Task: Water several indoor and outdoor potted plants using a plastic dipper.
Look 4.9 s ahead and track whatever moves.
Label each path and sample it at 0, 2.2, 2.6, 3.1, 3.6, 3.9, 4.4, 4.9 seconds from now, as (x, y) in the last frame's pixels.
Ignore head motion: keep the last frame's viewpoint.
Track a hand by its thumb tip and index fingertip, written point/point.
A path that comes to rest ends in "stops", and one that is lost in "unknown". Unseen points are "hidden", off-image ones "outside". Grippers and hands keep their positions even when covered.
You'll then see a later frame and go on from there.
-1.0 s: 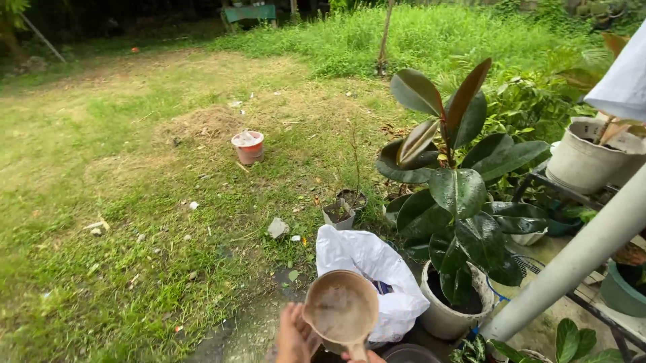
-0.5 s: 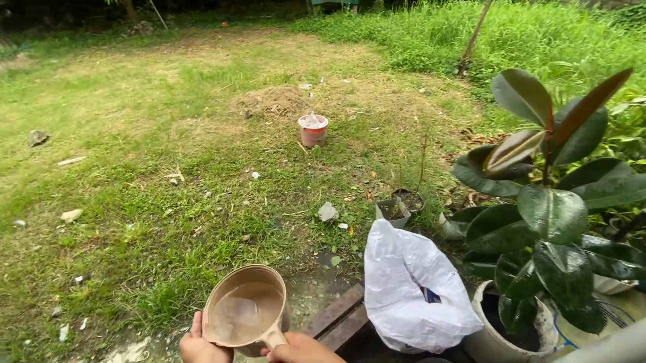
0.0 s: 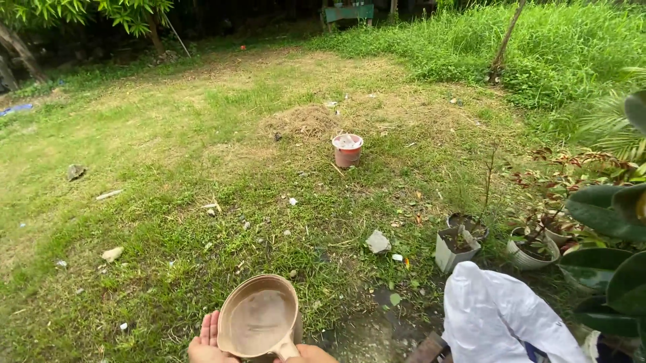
beige plastic dipper: (260, 319) (370, 98) (382, 59) (391, 32) (401, 23) (401, 41) (412, 67) (432, 45)
left hand: (196, 337)/(209, 313) (345, 87)/(352, 84) (367, 61)/(374, 58) (377, 33)/(383, 30) (394, 26)/(401, 23) (394, 48)/(401, 45) (398, 61)/(405, 59) (418, 49)/(425, 47)
right hand: (284, 355)/(276, 356) (369, 110)/(368, 112) (382, 66)/(380, 69) (390, 41)/(389, 43) (399, 33)/(398, 35) (397, 51)/(397, 53) (406, 76)/(406, 78) (428, 54)/(427, 56)

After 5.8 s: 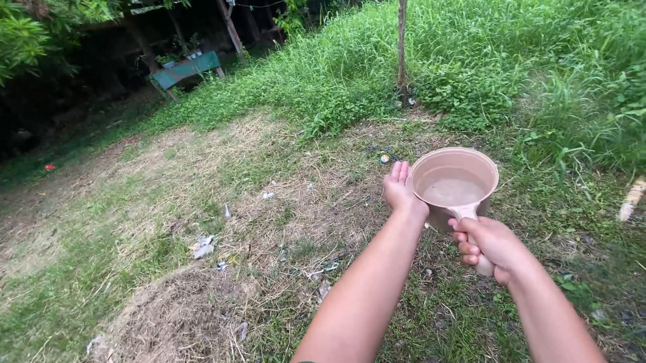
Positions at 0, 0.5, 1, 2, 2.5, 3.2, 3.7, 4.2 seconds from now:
beige plastic dipper: (454, 185) (517, 171) outside outside outside hidden hidden hidden
left hand: (387, 177)/(398, 161) (453, 158)/(469, 147) (640, 152)/outside outside outside outside outside outside
right hand: (457, 225)/(452, 226) (507, 207)/(510, 213) outside outside outside outside outside outside

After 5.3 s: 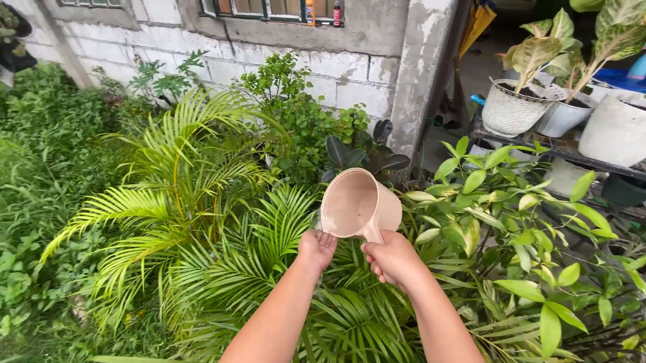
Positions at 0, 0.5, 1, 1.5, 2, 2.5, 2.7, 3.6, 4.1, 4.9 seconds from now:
beige plastic dipper: (360, 206) (393, 246) (487, 232) (408, 167) (316, 145) (310, 146) (340, 140) (549, 177) outside outside
left hand: (316, 230)/(327, 227) (344, 265)/(356, 255) (418, 249)/(432, 245) (371, 191)/(381, 187) (282, 177)/(292, 172) (275, 183)/(287, 178) (299, 178)/(311, 174) (448, 197)/(462, 195) (509, 216)/(524, 219) (546, 211)/(552, 217)
right hand: (364, 246)/(367, 249) (405, 292)/(406, 291) (480, 270)/(483, 275) (411, 195)/(410, 206) (321, 168)/(321, 179) (318, 167)/(319, 177) (345, 165)/(345, 175) (539, 205)/(538, 217) (638, 228)/(635, 240) outside

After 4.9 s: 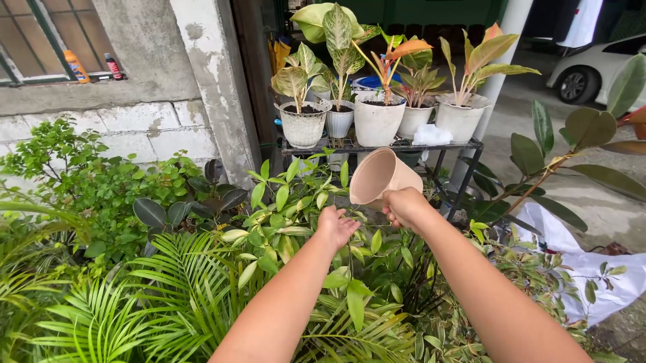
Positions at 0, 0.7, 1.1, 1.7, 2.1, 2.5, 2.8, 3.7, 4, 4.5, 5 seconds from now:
beige plastic dipper: (384, 177) (371, 139) (365, 134) (355, 126) (363, 117) (368, 128) (357, 123) (363, 133) (365, 133) (348, 139) (265, 130)
left hand: (336, 205)/(345, 207) (329, 196)/(335, 197) (317, 192)/(325, 191) (304, 187)/(309, 193) (311, 182)/(318, 187) (315, 182)/(322, 188) (325, 178)/(333, 183) (334, 171)/(344, 170) (338, 174)/(348, 171) (315, 176)/(325, 172) (247, 183)/(257, 182)
right hand: (386, 195)/(386, 207) (371, 159)/(375, 166) (366, 151)/(369, 159) (352, 143)/(357, 152) (358, 132)/(364, 143) (366, 141)/(370, 148) (356, 138)/(361, 147) (367, 146)/(374, 155) (372, 145)/(378, 153) (355, 153)/(361, 161) (269, 147)/(274, 154)

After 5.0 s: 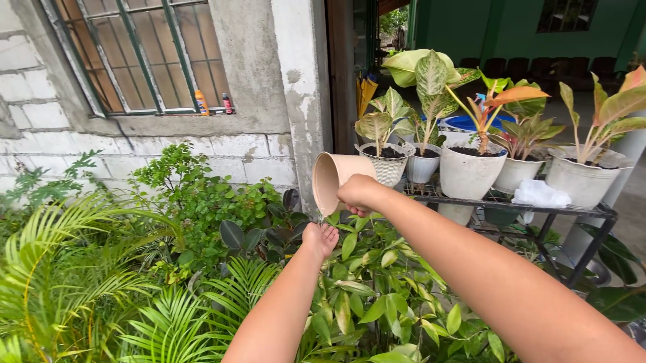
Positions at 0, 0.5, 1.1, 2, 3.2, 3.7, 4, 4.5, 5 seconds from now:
beige plastic dipper: (342, 182) (275, 207) (259, 251) (643, 345) hidden hidden hidden hidden hidden
left hand: (318, 225)/(327, 224) (256, 240)/(270, 234) (244, 315)/(263, 305) (489, 338)/(519, 337) unknown
right hand: (344, 198)/(347, 206) (282, 220)/(289, 229) (280, 280)/(290, 279) outside unknown

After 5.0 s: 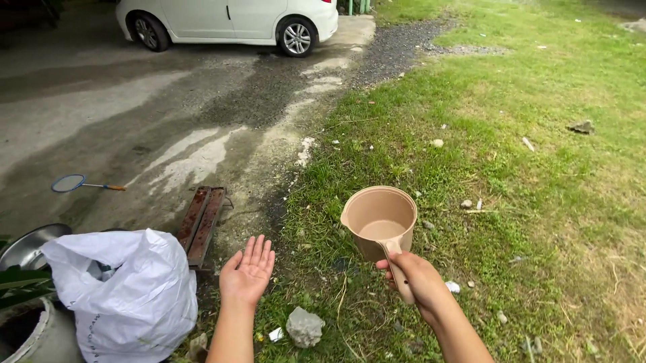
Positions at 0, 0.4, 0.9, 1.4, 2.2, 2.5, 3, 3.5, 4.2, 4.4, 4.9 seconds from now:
beige plastic dipper: (380, 222) (395, 181) (336, 143) (305, 76) (231, 56) (211, 50) (150, 47) (95, 52) (29, 57) (5, 67) (26, 153)
left hand: (240, 251)/(253, 235) (252, 225)/(261, 211) (253, 178)/(260, 170) (242, 109)/(249, 104) (199, 75)/(201, 72) (183, 80)/(184, 76) (122, 69)/(122, 65) (81, 85)/(77, 83) (39, 83)/(28, 83) (34, 96)/(21, 96) (41, 147)/(33, 151)
right hand: (395, 253)/(383, 259) (406, 209)/(396, 211) (351, 163)/(344, 166) (314, 100)/(311, 99) (251, 70)/(247, 73) (232, 64)/(226, 66) (171, 54)/(167, 59) (117, 53)/(122, 61) (48, 56)/(58, 64) (28, 66)/(39, 74) (46, 139)/(46, 146)

